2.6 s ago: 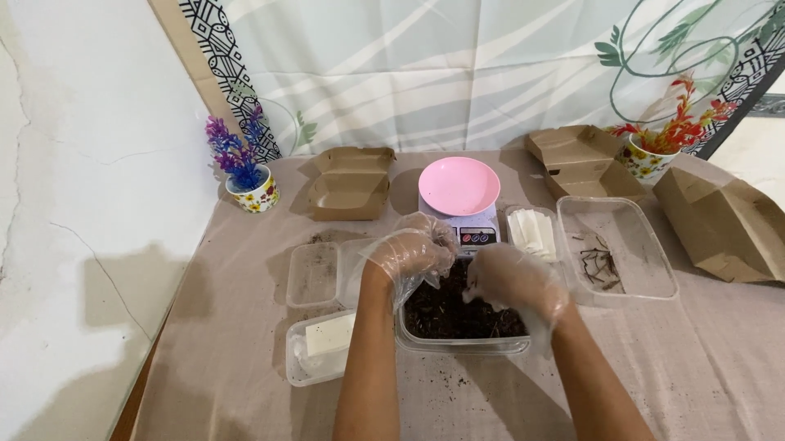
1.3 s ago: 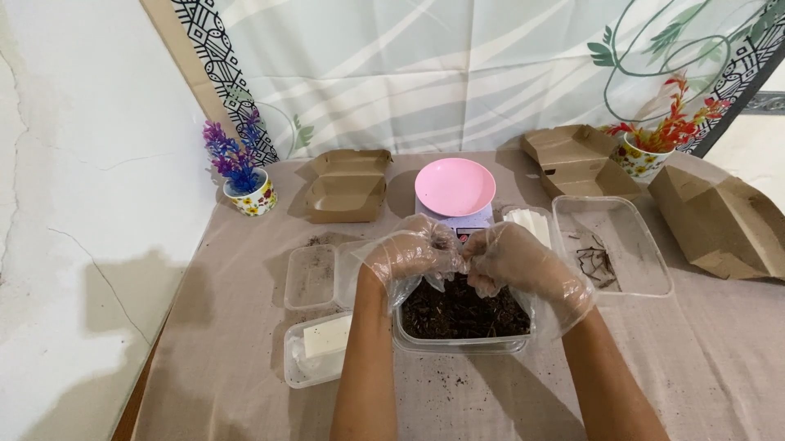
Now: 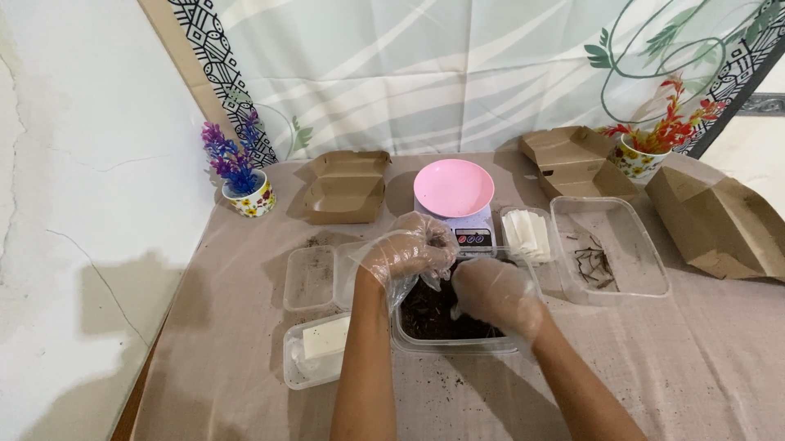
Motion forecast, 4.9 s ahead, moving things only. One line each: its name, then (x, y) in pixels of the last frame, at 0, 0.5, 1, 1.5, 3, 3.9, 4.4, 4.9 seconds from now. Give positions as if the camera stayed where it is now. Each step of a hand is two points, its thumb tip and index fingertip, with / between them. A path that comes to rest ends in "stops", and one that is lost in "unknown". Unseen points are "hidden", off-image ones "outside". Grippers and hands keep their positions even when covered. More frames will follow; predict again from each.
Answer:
left hand: (452, 265)/(450, 266) (456, 263)/(456, 263) (466, 253)/(468, 252) (456, 240)/(462, 235) (459, 242)/(461, 235) (453, 228)/(451, 234) (451, 246)/(456, 241) (453, 248)/(458, 244)
right hand: (465, 301)/(471, 300) (484, 278)/(467, 273) (478, 251)/(472, 245) (471, 250)/(464, 245) (466, 252)/(463, 238) (575, 232)/(562, 230) (512, 269)/(508, 283) (479, 281)/(478, 288)

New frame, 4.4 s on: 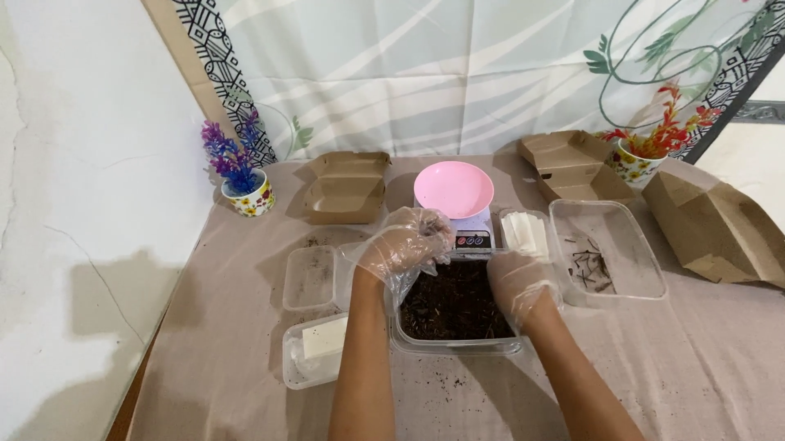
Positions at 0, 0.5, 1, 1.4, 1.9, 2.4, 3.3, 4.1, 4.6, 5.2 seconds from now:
right hand: (510, 270)/(506, 284) (478, 281)/(477, 289) (464, 271)/(462, 267) (456, 280)/(456, 282) (497, 273)/(498, 277) (489, 281)/(494, 283) (482, 259)/(470, 264) (593, 228)/(585, 218) (497, 277)/(507, 287) (477, 271)/(479, 278)

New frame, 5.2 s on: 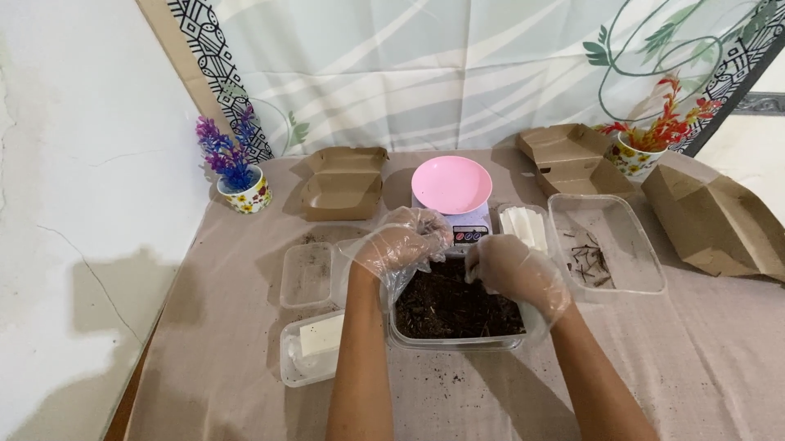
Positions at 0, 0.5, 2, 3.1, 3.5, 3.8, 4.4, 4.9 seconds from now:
right hand: (475, 267)/(478, 273) (459, 323)/(462, 268) (462, 275)/(432, 256) (432, 292)/(425, 287) (459, 274)/(452, 272) (466, 269)/(454, 265) (457, 282)/(460, 286) (461, 271)/(456, 272)

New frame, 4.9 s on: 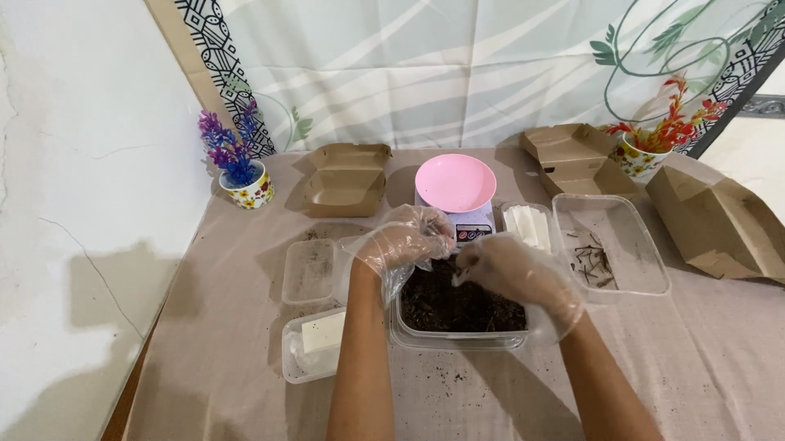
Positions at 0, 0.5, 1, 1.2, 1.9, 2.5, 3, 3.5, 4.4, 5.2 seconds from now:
left hand: (452, 244)/(453, 240) (447, 253)/(463, 244) (454, 250)/(461, 238) (452, 247)/(458, 234) (456, 255)/(462, 246) (461, 262)/(460, 251) (447, 268)/(460, 258) (447, 264)/(454, 254) stops
right hand: (465, 271)/(460, 271) (474, 283)/(485, 271) (494, 286)/(496, 288) (499, 284)/(502, 290) (480, 251)/(473, 249) (470, 250)/(468, 254) (490, 287)/(488, 278) (477, 274)/(476, 277) (470, 289)/(476, 293) (483, 269)/(467, 264)

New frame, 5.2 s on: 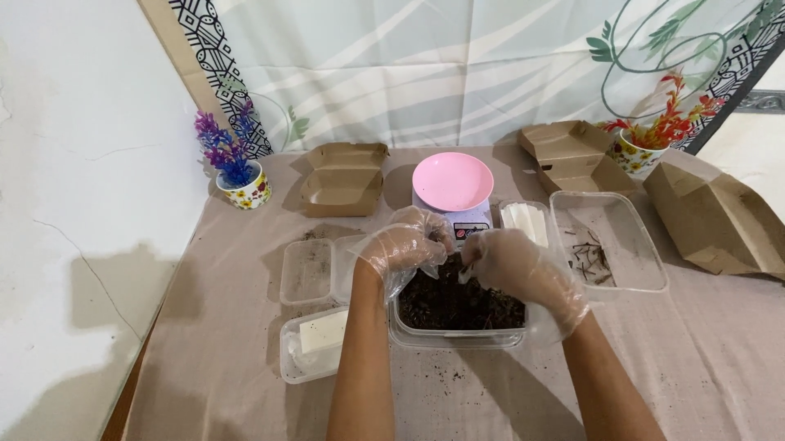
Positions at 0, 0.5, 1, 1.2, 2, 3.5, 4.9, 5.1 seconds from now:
left hand: (441, 257)/(450, 253) (446, 261)/(452, 256) (440, 255)/(447, 251) (439, 259)/(447, 254) (448, 261)/(454, 259) (447, 258)/(446, 256) (450, 246)/(453, 243) (450, 244)/(452, 238)
right hand: (480, 267)/(465, 262) (458, 276)/(446, 270) (472, 271)/(455, 269) (478, 274)/(459, 262) (469, 254)/(456, 251) (471, 303)/(477, 311) (466, 250)/(460, 252) (460, 247)/(456, 248)

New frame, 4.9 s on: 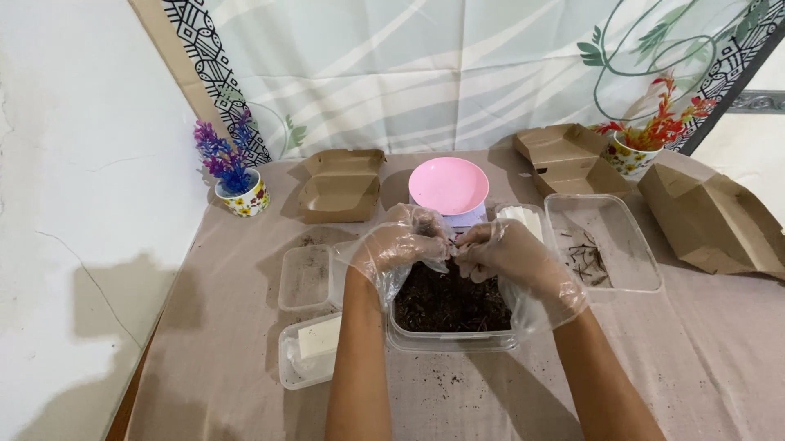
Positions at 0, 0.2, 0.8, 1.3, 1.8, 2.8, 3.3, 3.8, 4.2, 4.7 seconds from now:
thin reddish-brown worm: (453, 244) (450, 239) (446, 229) (448, 229) (445, 231) (444, 228) (450, 226) hidden hidden hidden
left hand: (445, 249)/(449, 246) (446, 247)/(447, 242) (447, 239)/(445, 235) (444, 238)/(446, 231) (441, 239)/(445, 226) (439, 227)/(441, 222) (436, 215)/(436, 212) (436, 217)/(436, 214) (437, 216)/(440, 214) (445, 235)/(445, 230)
right hand: (462, 253)/(457, 255) (456, 250)/(451, 251) (461, 247)/(449, 235) (460, 241)/(452, 230) (452, 241)/(443, 233) (447, 239)/(446, 232) (466, 240)/(457, 226) (600, 225)/(601, 222) (603, 229)/(602, 221) (486, 318)/(490, 312)

